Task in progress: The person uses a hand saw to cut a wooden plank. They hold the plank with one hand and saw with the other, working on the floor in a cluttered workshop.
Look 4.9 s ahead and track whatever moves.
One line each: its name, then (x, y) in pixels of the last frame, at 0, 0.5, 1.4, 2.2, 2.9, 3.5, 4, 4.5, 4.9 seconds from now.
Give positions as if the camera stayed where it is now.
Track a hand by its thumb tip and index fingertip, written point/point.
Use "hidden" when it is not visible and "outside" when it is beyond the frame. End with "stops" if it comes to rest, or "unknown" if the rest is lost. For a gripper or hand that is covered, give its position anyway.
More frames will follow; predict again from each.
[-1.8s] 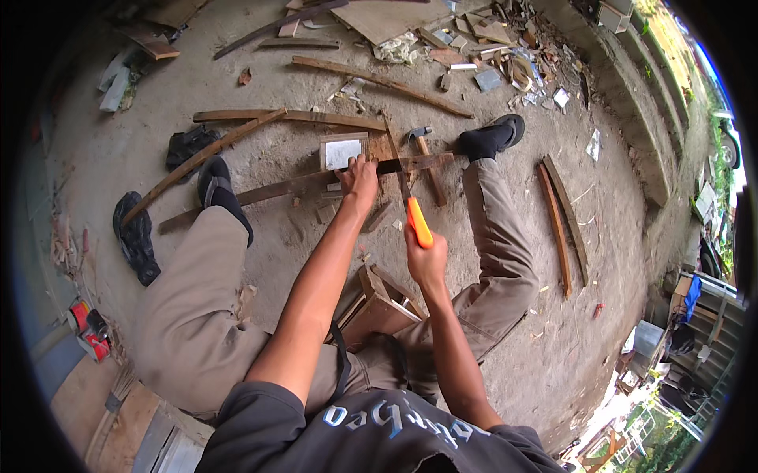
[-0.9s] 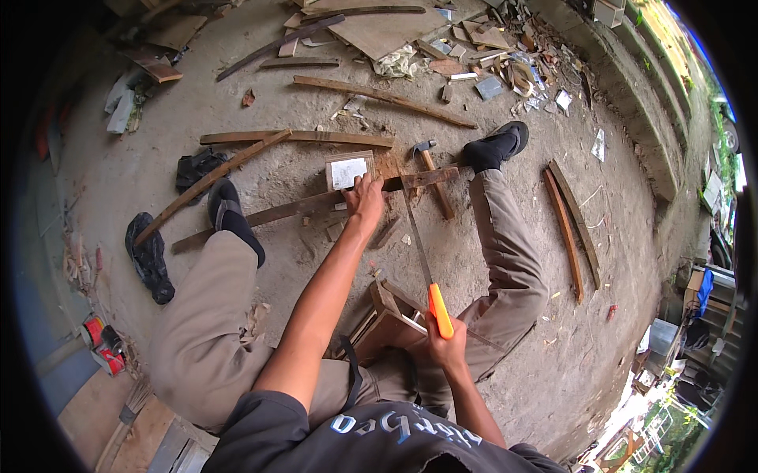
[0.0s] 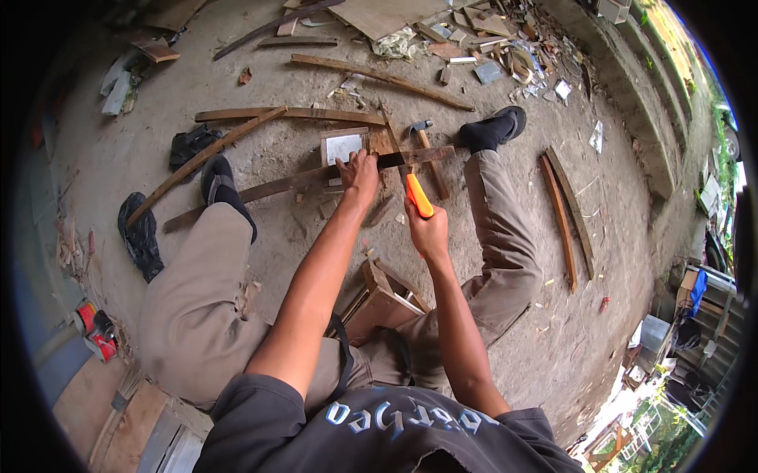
hand saw with orange handle: (406, 175) (409, 186) (417, 239) (410, 202) (407, 184) (412, 201) (406, 175) (411, 193) (415, 219)
right hand: (406, 202)/(412, 219) (412, 221)/(417, 235) (415, 277)/(419, 287) (411, 243)/(416, 255) (407, 222)/(412, 235) (412, 235)/(418, 248) (404, 209)/(411, 222) (413, 226)/(416, 235) (411, 255)/(416, 265)

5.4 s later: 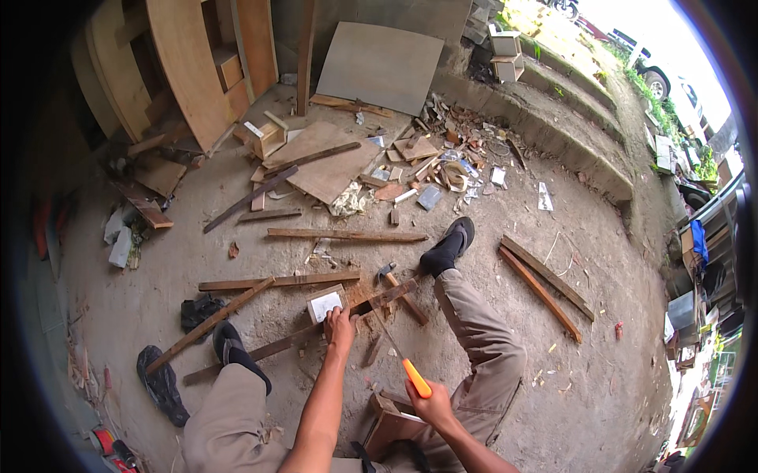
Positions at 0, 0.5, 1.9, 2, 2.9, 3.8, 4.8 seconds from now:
hand saw with orange handle: (399, 352) (400, 358) (406, 360) (398, 339) (403, 366) (380, 323) (382, 321)
left hand: (355, 318)/(348, 310) (356, 321)/(348, 307) (362, 347)/(345, 316) (359, 347)/(344, 315) (365, 343)/(337, 316) stops
right hand: (403, 380)/(410, 386) (404, 387)/(411, 391) (421, 387)/(427, 392) (411, 366)/(418, 370) (412, 391)/(419, 395) (390, 347)/(398, 354) (394, 346)/(399, 351)

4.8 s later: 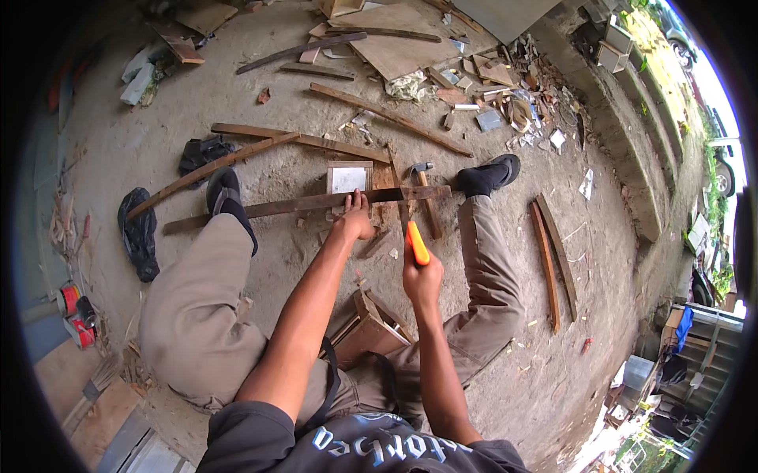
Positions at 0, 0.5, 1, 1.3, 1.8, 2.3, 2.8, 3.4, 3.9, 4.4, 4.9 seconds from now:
hand saw with orange handle: (407, 218) (404, 216) (411, 259) (406, 209) (400, 204) (407, 212) (411, 228) (406, 233) (413, 248) (413, 271) (413, 274)
right hand: (410, 250)/(411, 258) (405, 251)/(408, 257) (413, 293)/(413, 300) (404, 240)/(410, 249) (398, 237)/(402, 245) (407, 243)/(410, 253) (412, 259)/(415, 272) (416, 275)/(406, 286) (432, 290)/(416, 308) (425, 314)/(413, 324) (430, 317)/(411, 324)

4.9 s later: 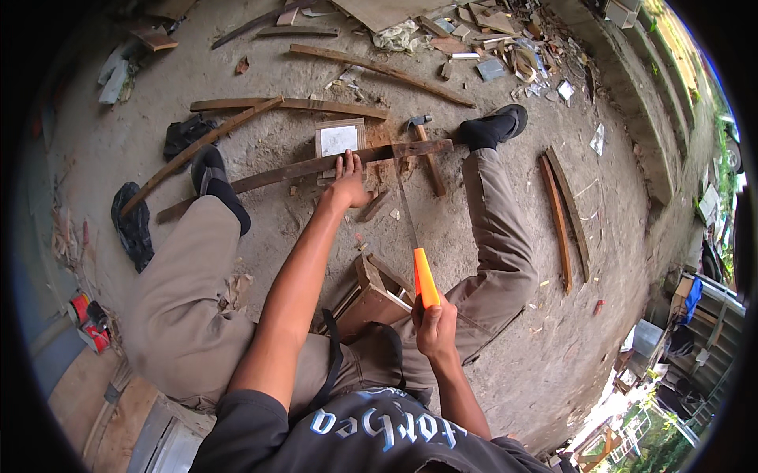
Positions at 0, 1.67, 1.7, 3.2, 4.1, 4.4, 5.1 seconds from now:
hand saw with orange handle: (416, 239) (413, 233) (411, 226) (406, 194) (412, 202) (411, 222) (416, 246)
right hand: (435, 289)/(415, 294) (432, 274)/(418, 296) (429, 264)/(416, 286) (408, 241)/(413, 252) (414, 250)/(420, 262) (411, 269)/(418, 281) (413, 285)/(418, 297)

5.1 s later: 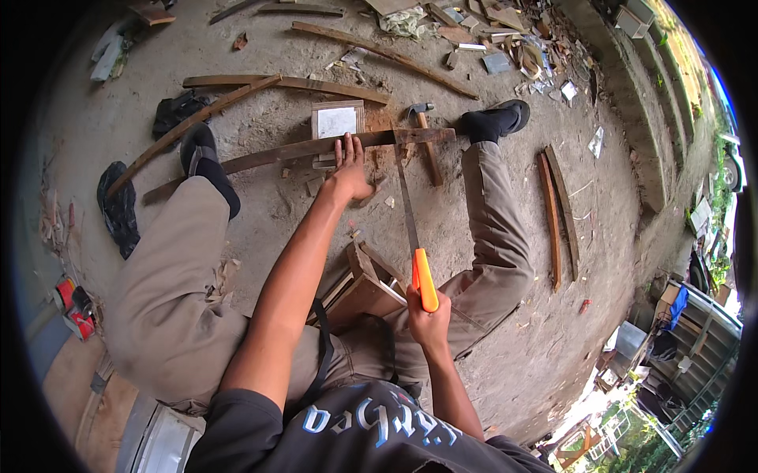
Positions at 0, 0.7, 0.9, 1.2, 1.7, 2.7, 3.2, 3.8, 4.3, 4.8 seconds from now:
hand saw with orange handle: (415, 236) (410, 187) (407, 180) (416, 222) (417, 252) (407, 212) (403, 165) (408, 186) (400, 155) (397, 146)
long dark brown wooden plank: (298, 149) (302, 147) (300, 147) (298, 149) (295, 148) (297, 149) (298, 146) (303, 145) (303, 146) (322, 142)
left hand: (377, 189)/(353, 137) (373, 190)/(353, 136) (377, 188)/(355, 136) (379, 190)/(355, 138) (379, 186)/(355, 135) (379, 190)/(354, 136) (380, 186)/(355, 134) (381, 187)/(355, 136) (370, 163)/(359, 126) (358, 138)/(358, 129)
right hand: (410, 276)/(413, 289) (408, 231)/(410, 247) (402, 224)/(408, 238) (414, 267)/(417, 279) (414, 292)/(416, 301) (399, 257)/(405, 270) (397, 208)/(404, 223) (401, 231)/(409, 244) (394, 193)/(397, 201) (383, 195)/(384, 195)

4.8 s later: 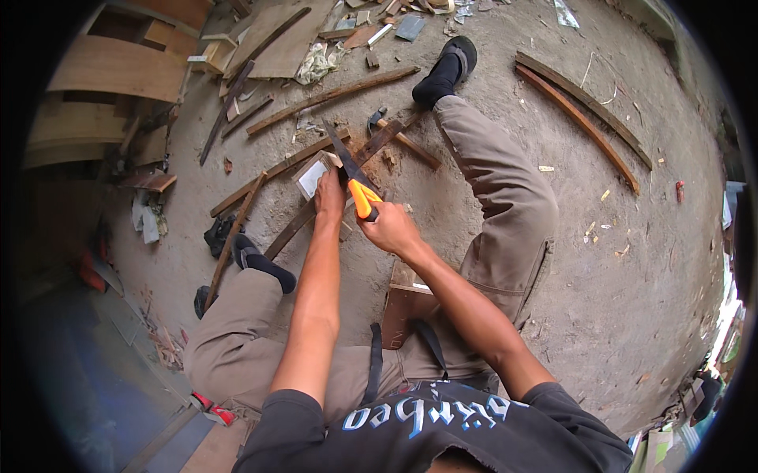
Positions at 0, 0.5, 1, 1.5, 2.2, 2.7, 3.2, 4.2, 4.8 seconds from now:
hand saw with orange handle: (351, 174) (364, 188) (408, 269) (401, 243) (404, 243) (406, 252) (402, 243) (371, 189) (384, 207)
long dark brown wooden plank: (320, 201) (320, 211) (322, 218) stops
left hand: (345, 180)/(340, 174) (363, 189)/(353, 180) (377, 186)/(362, 173) stops
right hand: (363, 217)/(371, 215) (364, 225)/(378, 224) (410, 304)/(418, 311) (408, 282)/(414, 282) (411, 275)/(417, 278) (412, 283)/(422, 289) (410, 281)/(418, 284) (383, 223)/(399, 230) (391, 241)/(407, 249)

